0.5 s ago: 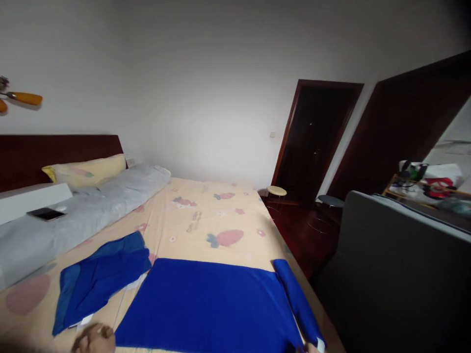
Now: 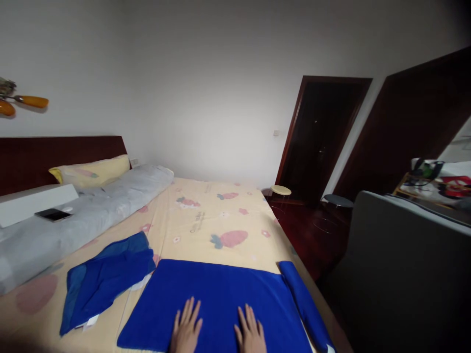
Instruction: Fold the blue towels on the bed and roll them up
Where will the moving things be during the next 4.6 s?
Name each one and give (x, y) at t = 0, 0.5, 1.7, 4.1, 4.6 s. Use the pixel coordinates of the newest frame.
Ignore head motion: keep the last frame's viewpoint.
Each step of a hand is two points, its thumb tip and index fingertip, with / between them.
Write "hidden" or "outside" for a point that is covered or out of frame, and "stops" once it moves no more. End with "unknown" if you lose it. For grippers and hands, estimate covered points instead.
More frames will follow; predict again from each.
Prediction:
blue towel: (215, 306) (216, 305) (219, 288) stops
left hand: (197, 324)/(197, 304) (178, 308)/(177, 292) (201, 275)/(202, 262) (224, 283)/(225, 273) (220, 268)/(222, 266)

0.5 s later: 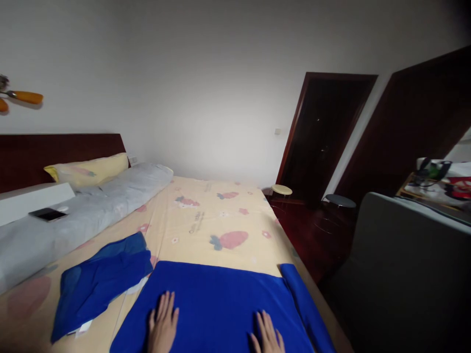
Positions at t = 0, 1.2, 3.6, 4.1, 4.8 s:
blue towel: (214, 310) (218, 292) (216, 296) (216, 294) (225, 261)
left hand: (175, 313)/(174, 295) (200, 277)/(200, 264) (223, 286)/(224, 276) (219, 270)/(221, 268) (192, 216)/(189, 218)

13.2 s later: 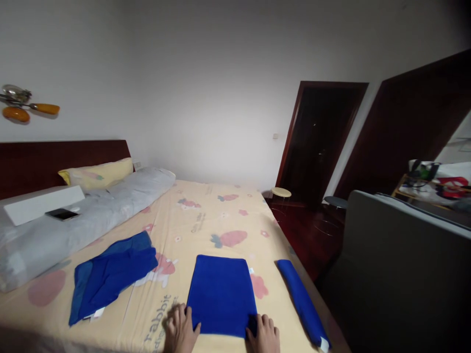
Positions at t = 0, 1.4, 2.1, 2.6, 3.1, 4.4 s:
blue towel: (222, 294) (221, 300) (221, 300) (219, 304) (220, 301) (218, 313)
right hand: (252, 326)/(253, 316) (261, 328)/(256, 323) (258, 343)/(249, 325) (256, 321)/(251, 311) (238, 332)/(231, 317) (238, 333)/(230, 312)

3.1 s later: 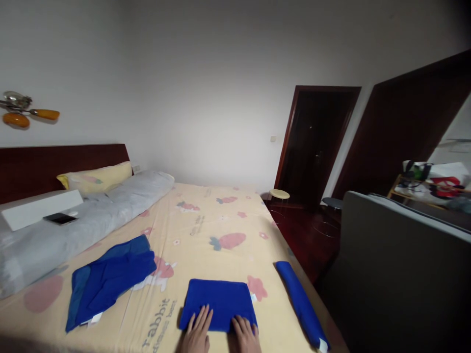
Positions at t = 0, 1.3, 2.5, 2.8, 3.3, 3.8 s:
blue towel: (219, 305) (216, 317) (215, 319) (215, 317) (218, 292) (223, 310)
left hand: (200, 341)/(213, 311) (195, 348)/(207, 313) (202, 337)/(209, 307) (189, 332)/(196, 306) (203, 328)/(204, 311) (219, 351)/(221, 323)
right hand: (237, 336)/(230, 321) (237, 337)/(229, 316) (231, 332)/(224, 309) (245, 329)/(237, 306) (235, 281)/(231, 273) (232, 300)/(227, 281)

